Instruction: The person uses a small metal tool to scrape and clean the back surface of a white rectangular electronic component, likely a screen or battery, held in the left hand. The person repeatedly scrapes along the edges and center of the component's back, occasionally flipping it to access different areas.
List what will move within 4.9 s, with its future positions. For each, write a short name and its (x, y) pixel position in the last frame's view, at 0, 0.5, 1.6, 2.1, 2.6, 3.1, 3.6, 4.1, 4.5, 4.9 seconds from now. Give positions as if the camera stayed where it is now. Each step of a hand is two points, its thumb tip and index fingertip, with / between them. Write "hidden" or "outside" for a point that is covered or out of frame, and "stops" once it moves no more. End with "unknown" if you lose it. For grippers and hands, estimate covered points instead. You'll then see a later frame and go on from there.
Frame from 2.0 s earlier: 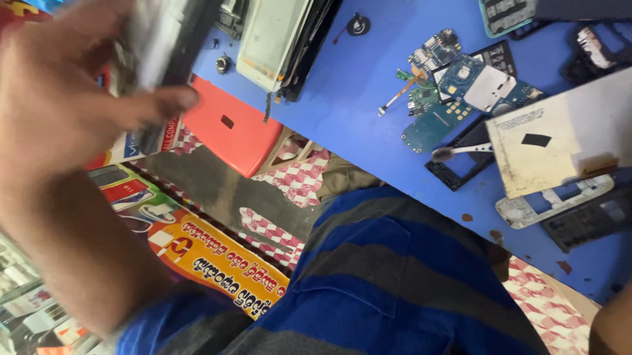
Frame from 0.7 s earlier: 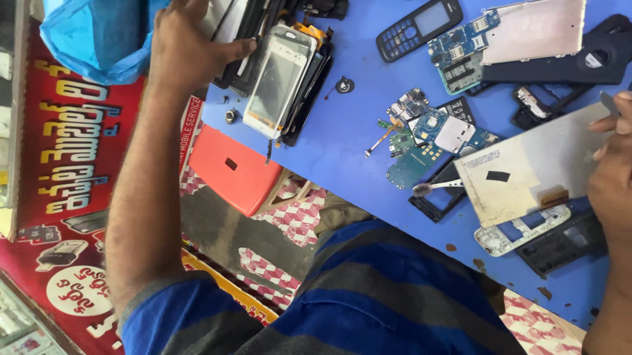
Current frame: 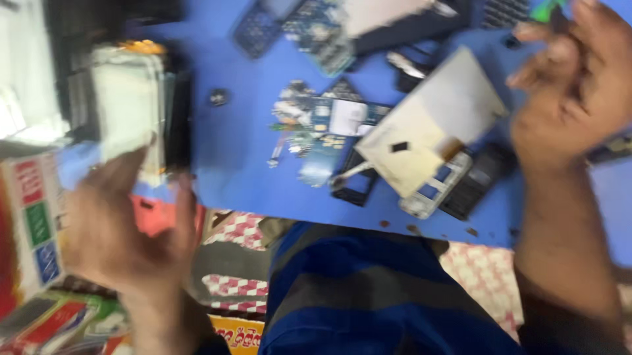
LCD panel with silver-white back and orange ribbon cable: (433, 123) (433, 123) (466, 141) (495, 34) (466, 10) (413, 22) (407, 26) (404, 26) stops
small flat metal scraper: (558, 20) hidden outside outside (596, 44) (539, 63) (538, 53) (502, 65) (503, 73) (522, 62)
left hand: (192, 169)/(150, 153) (400, 162)/(388, 130) (402, 207)/(427, 219) (420, 43)/(423, 38) (420, 23)/outside (426, 53)/(410, 1) (428, 65)/(431, 50) (427, 62)/(431, 52) (425, 67)/(424, 67) (423, 58)/(423, 59)
right hand: (563, 48)/(573, 28) (584, 57)/(564, 65) outside outside (614, 50)/(610, 54) (547, 70)/(555, 63) (545, 68)/(546, 57) (542, 81)/(525, 68) (533, 82)/(516, 75) (545, 78)/(534, 69)

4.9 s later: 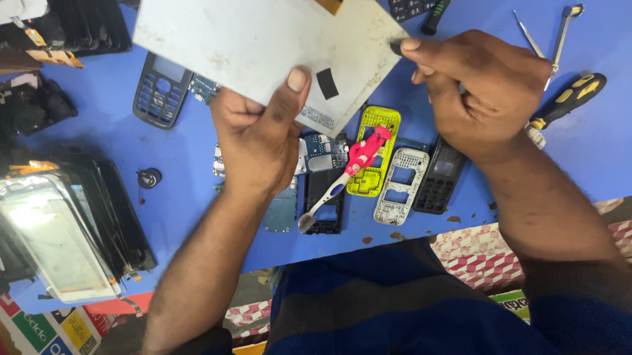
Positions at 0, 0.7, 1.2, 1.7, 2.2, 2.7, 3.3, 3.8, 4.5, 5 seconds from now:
LCD panel with silver-white back and orange ribbon cable: (272, 41) (269, 46) (269, 47) (267, 47) (265, 43) (262, 43) (255, 34) (258, 33) (264, 38) (266, 39)
small flat metal scraper: (398, 46) (408, 44) (378, 79) (367, 95) (391, 70) (385, 73) (384, 67) (391, 63) (374, 77) (362, 90)
left hand: (297, 76)/(299, 74) (304, 85)/(308, 95) (300, 85)/(301, 89) (296, 85)/(299, 87) (295, 84)/(301, 93) (292, 85)/(294, 78) (288, 78)/(289, 72) (292, 76)/(294, 89) (298, 80)/(301, 100) (296, 79)/(300, 95)
right hand: (427, 54)/(410, 52) (415, 72)/(392, 70) (415, 67)/(395, 67) (426, 79)/(395, 83) (411, 76)/(386, 76) (411, 77)/(388, 72) (416, 77)/(398, 72) (404, 93)/(383, 91) (417, 80)/(394, 75) (407, 76)/(388, 74)

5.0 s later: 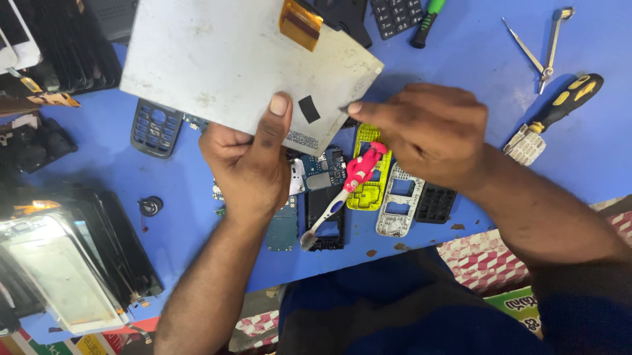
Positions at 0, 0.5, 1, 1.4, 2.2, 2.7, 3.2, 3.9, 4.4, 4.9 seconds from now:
LCD panel with silver-white back and orange ribbon cable: (247, 64) (250, 65) (246, 67) (253, 69) (255, 73) (260, 72) (258, 69) stops
small flat metal scraper: (346, 108) (340, 118) (347, 108) (328, 138) (322, 149) (327, 144) (329, 138) (327, 138) (346, 110) (329, 130)
left hand: (279, 102)/(285, 116) (281, 102)/(286, 106) (278, 100)/(285, 111) (279, 102)/(286, 106) (282, 104)/(294, 115) (287, 103)/(298, 116) (283, 100)/(288, 117) (285, 101)/(286, 117) (283, 102)/(284, 109) (286, 100)/(288, 115)
right hand: (391, 93)/(370, 93) (377, 106)/(359, 105) (373, 112)/(349, 113) (368, 119)/(344, 121) (366, 131)/(343, 133) (356, 136)/(341, 137) (356, 140)/(336, 139) (373, 116)/(349, 119) (373, 114)/(347, 113) (355, 131)/(337, 130)

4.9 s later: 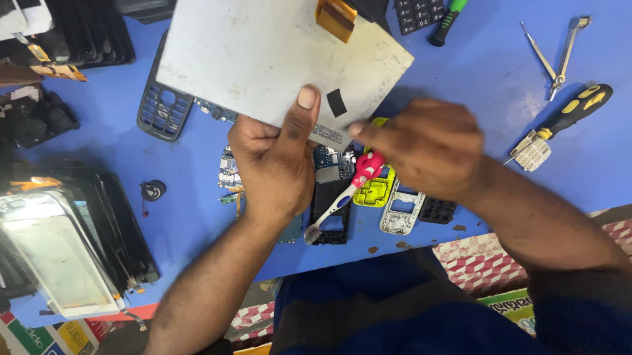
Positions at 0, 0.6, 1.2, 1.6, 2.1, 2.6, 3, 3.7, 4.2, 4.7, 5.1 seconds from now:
LCD panel with silver-white back and orange ribbon cable: (281, 59) (277, 57) (277, 58) (271, 52) (273, 53) (270, 46) (271, 44) (269, 59) (273, 56) (294, 66) (307, 72)
small flat metal scraper: (347, 129) (348, 130) (361, 109) (333, 145) (346, 130) (385, 79) (390, 75) (349, 121) (378, 93) (366, 111) (368, 126)
left hand: (305, 96)/(306, 112) (300, 95)/(299, 120) (305, 96)/(305, 126) (294, 90)/(296, 103) (297, 92)/(298, 112) (293, 89)/(297, 88) (294, 87)/(296, 86) (294, 95)/(294, 75) (303, 95)/(289, 74) (304, 88)/(286, 68) (306, 90)/(291, 70)
right hand: (371, 131)/(355, 130) (377, 126)/(358, 125) (373, 124)/(356, 124) (370, 136)/(350, 134) (376, 125)/(365, 125) (410, 95)/(382, 93) (413, 87)/(390, 85) (397, 107)/(377, 103) (413, 88)/(391, 88) (403, 103)/(379, 111) (397, 115)/(380, 120)

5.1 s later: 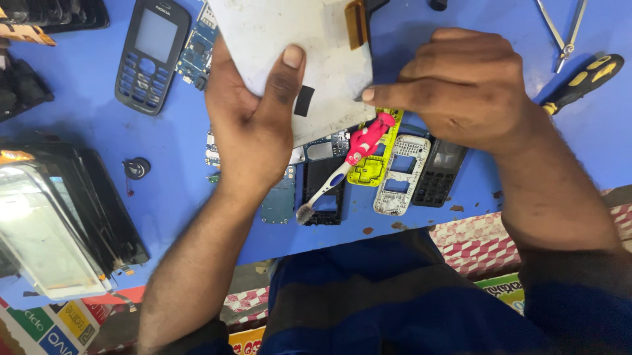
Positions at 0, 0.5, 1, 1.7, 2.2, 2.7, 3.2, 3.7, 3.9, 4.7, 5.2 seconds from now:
LCD panel with silver-white back and orange ribbon cable: (291, 35) (280, 33) (274, 27) (266, 3) (266, 14) (251, 9) (251, 10) (278, 41) (289, 58) (315, 85) (323, 91)
small flat metal scraper: (359, 97) (352, 108) (348, 103) (339, 121) (340, 99) (337, 92) (343, 83) (404, 7) outside outside outside
left hand: (291, 55)/(275, 33) (285, 51)/(268, 33) (282, 50)/(259, 29) (282, 55)/(263, 24) (278, 58)/(256, 31) (276, 58)/(254, 36) (277, 60)/(253, 34) (317, 85)/(301, 61) (322, 85)/(317, 69) (358, 105)/(359, 95) (364, 115)/(358, 104)
right hand: (391, 85)/(372, 90) (383, 92)/(365, 97) (386, 90)/(366, 93) (378, 107)/(355, 108) (378, 88)/(358, 89) (371, 81)/(355, 72) (382, 73)/(365, 66) (428, 29)/(422, 12) (450, 17)/outside (473, 18)/outside (476, 23)/outside

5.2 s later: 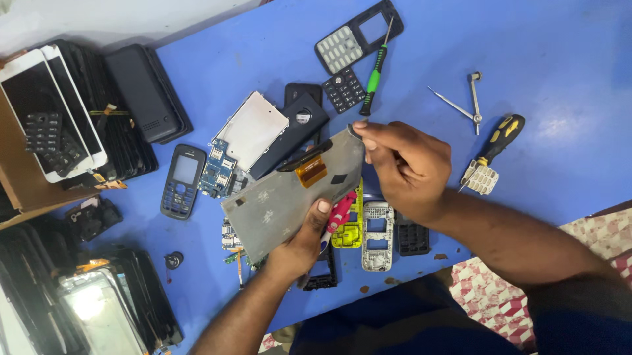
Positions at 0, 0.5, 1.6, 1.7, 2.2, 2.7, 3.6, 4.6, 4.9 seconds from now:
LCD panel with silver-white back and orange ribbon cable: (294, 192) (295, 190) (286, 193) (286, 193) (287, 191) (281, 190) (262, 181) (259, 188) (259, 189)
small flat metal scraper: (352, 128) (353, 123) (344, 137) (340, 142) (340, 143) (325, 154) (306, 181) (305, 202) (306, 203)
left hand: (324, 205)/(325, 195) (325, 205)/(327, 195) (325, 208)/(335, 191) (325, 208)/(336, 191) (325, 208)/(327, 195) (321, 209)/(321, 199) (268, 194)/(274, 186) (274, 189)/(276, 185) (274, 189)/(276, 184)
right hand: (365, 144)/(354, 132) (363, 142)/(351, 131) (365, 144)/(352, 133) (364, 144)/(353, 134) (362, 146)/(353, 137) (353, 152)/(338, 145) (321, 181)/(307, 185) (325, 189)/(314, 196) (318, 196)/(311, 199)

